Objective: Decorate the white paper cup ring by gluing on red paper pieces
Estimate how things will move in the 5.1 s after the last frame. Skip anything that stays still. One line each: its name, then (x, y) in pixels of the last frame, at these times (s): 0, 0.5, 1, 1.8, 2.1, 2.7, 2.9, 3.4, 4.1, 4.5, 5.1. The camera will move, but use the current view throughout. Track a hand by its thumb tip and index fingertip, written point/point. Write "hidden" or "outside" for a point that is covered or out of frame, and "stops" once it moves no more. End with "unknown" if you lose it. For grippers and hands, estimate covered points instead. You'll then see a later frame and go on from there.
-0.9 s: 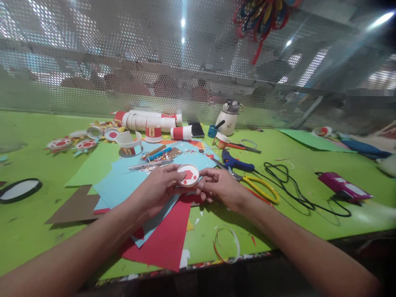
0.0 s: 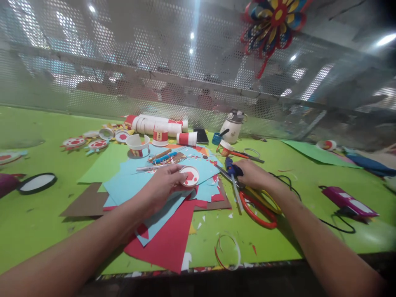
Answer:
white paper cup ring with red hexagon: (189, 177) (188, 177) (188, 180) (188, 184) stops
blue hot glue gun: (233, 168) (233, 167) (245, 156) (227, 178) (226, 178) (225, 177) (226, 177) (226, 177) (227, 178) (227, 178) (232, 175)
left hand: (193, 174)/(192, 175) (193, 176)/(196, 174) (192, 176)/(188, 171) (194, 180)/(193, 180) stops
right hand: (239, 175)/(232, 170) (239, 174)/(236, 172) (247, 166)/(241, 159) (233, 187)/(230, 196) (233, 186)/(230, 196) (231, 185)/(232, 197) (231, 186)/(232, 198) (231, 185)/(233, 198) (231, 187)/(233, 199) (232, 186)/(233, 197) (238, 184)/(237, 194)

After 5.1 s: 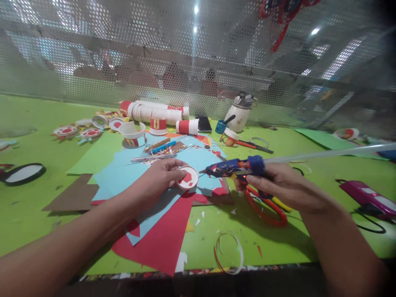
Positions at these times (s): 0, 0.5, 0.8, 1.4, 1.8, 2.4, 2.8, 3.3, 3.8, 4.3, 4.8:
white paper cup ring with red hexagon: (187, 177) (188, 176) (186, 173) (189, 177) (190, 179) (189, 181) (187, 183) (185, 185) (184, 189) (187, 170) (186, 167)
left hand: (194, 174)/(192, 173) (192, 172)/(192, 171) (191, 167)/(189, 166) (194, 173)/(193, 170) (194, 175)/(192, 169) (192, 179)/(191, 174) (192, 180)/(187, 177) (193, 180)/(185, 182) (192, 181)/(183, 181) (185, 166)/(186, 159) (183, 163)/(185, 156)
right hand: (245, 179)/(242, 189) (241, 170)/(234, 161) (240, 172)/(234, 160) (203, 179)/(203, 184) (199, 178)/(196, 184) (188, 186)/(192, 189) (190, 186)/(191, 193) (189, 189)/(193, 198) (184, 188)/(189, 196) (207, 162)/(206, 167) (196, 177)/(196, 180)

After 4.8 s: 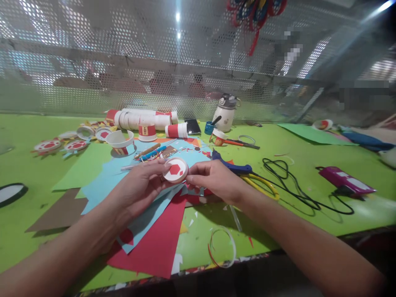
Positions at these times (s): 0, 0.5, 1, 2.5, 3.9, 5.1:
white paper cup ring with red hexagon: (176, 171) (175, 171) (175, 175) (178, 176) (180, 179) (184, 177)
small red paper piece: hidden hidden (192, 170) hidden (187, 177) hidden
left hand: (172, 167)/(174, 160) (174, 168)/(173, 162) (176, 170)/(172, 169) (180, 170)/(178, 172) (175, 181)/(185, 169) (196, 191)/(196, 169)
right hand: (186, 180)/(186, 182) (187, 176)/(191, 176) (193, 169)/(196, 170) (189, 177)/(189, 180) (184, 177)/(183, 174) (191, 177)/(189, 183)

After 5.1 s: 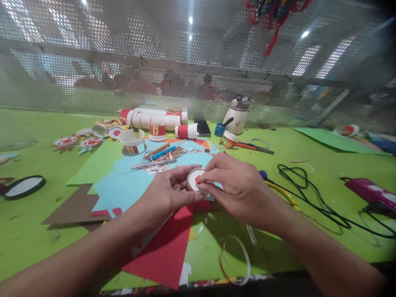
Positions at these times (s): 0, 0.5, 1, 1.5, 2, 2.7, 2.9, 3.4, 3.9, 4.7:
white paper cup ring with red hexagon: (196, 181) (195, 186) (199, 181) (198, 179) (198, 180) (199, 182) (200, 183) (200, 184) (201, 184) (195, 194)
small red paper piece: hidden hidden (207, 178) hidden hidden hidden hidden hidden hidden (202, 190)
left hand: (209, 196)/(208, 173) (210, 210)/(209, 188) (208, 194)/(207, 173) (206, 191)/(205, 172) (208, 190)/(207, 174) (208, 195)/(205, 174) (208, 196)/(208, 177) (209, 198)/(209, 174) (207, 198)/(205, 173) (206, 196)/(199, 182)
right hand: (203, 182)/(201, 187) (200, 188)/(205, 199) (207, 172)/(207, 176) (205, 179)/(204, 180) (205, 180)/(204, 180) (209, 184)/(210, 181) (209, 183)/(209, 177) (208, 182)/(205, 168) (209, 184)/(208, 173) (197, 193)/(202, 181)

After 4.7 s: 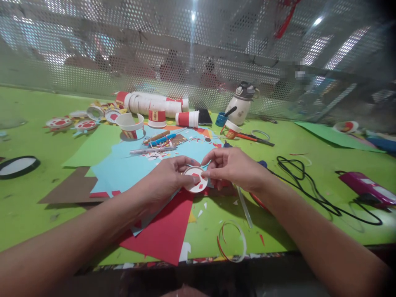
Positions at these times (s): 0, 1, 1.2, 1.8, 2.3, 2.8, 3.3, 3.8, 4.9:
white paper cup ring with red hexagon: (196, 180) (193, 181) (194, 181) (190, 172) (188, 168) (189, 170) (186, 172) (188, 177) (189, 180)
small red paper piece: (203, 176) (201, 177) (202, 178) (198, 167) (196, 163) (197, 165) (194, 168) (196, 172) (197, 178)
left hand: (207, 181)/(200, 169) (207, 179)/(202, 171) (203, 180)/(202, 172) (194, 166)/(198, 162) (190, 162)/(195, 154) (192, 161)/(195, 156) (191, 165)/(194, 163) (195, 169)/(194, 168) (197, 171)/(197, 168)
right hand: (198, 178)/(203, 167) (200, 171)/(204, 172) (200, 173)/(206, 173) (205, 164)/(204, 165) (200, 168)/(200, 172) (200, 174)/(203, 171) (206, 158)/(212, 162) (201, 168)/(204, 172) (204, 174)/(207, 180)

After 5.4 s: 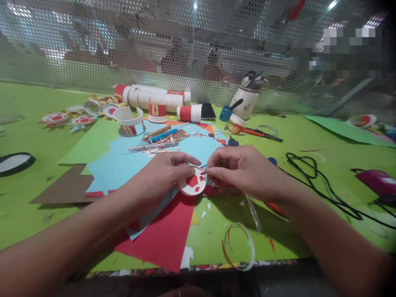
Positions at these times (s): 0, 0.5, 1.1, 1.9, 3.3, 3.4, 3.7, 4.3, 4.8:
small red paper piece: (202, 177) (203, 178) (203, 178) (203, 182) (202, 175) (201, 176) (202, 180) (203, 186) (203, 182)
left hand: (202, 171)/(202, 167) (203, 175)/(205, 172) (202, 173)/(203, 171) (203, 177)/(204, 171) (203, 171)/(201, 166) (202, 172)/(201, 167) (202, 175)/(202, 169) (205, 182)/(205, 174) (204, 179)/(204, 174)
right hand: (208, 173)/(211, 178) (209, 175)/(207, 177) (205, 175)/(209, 179) (205, 181)/(208, 185) (206, 174)/(209, 179) (206, 175)/(210, 180) (206, 178)/(209, 183) (209, 184)/(211, 192) (211, 173)/(214, 181)

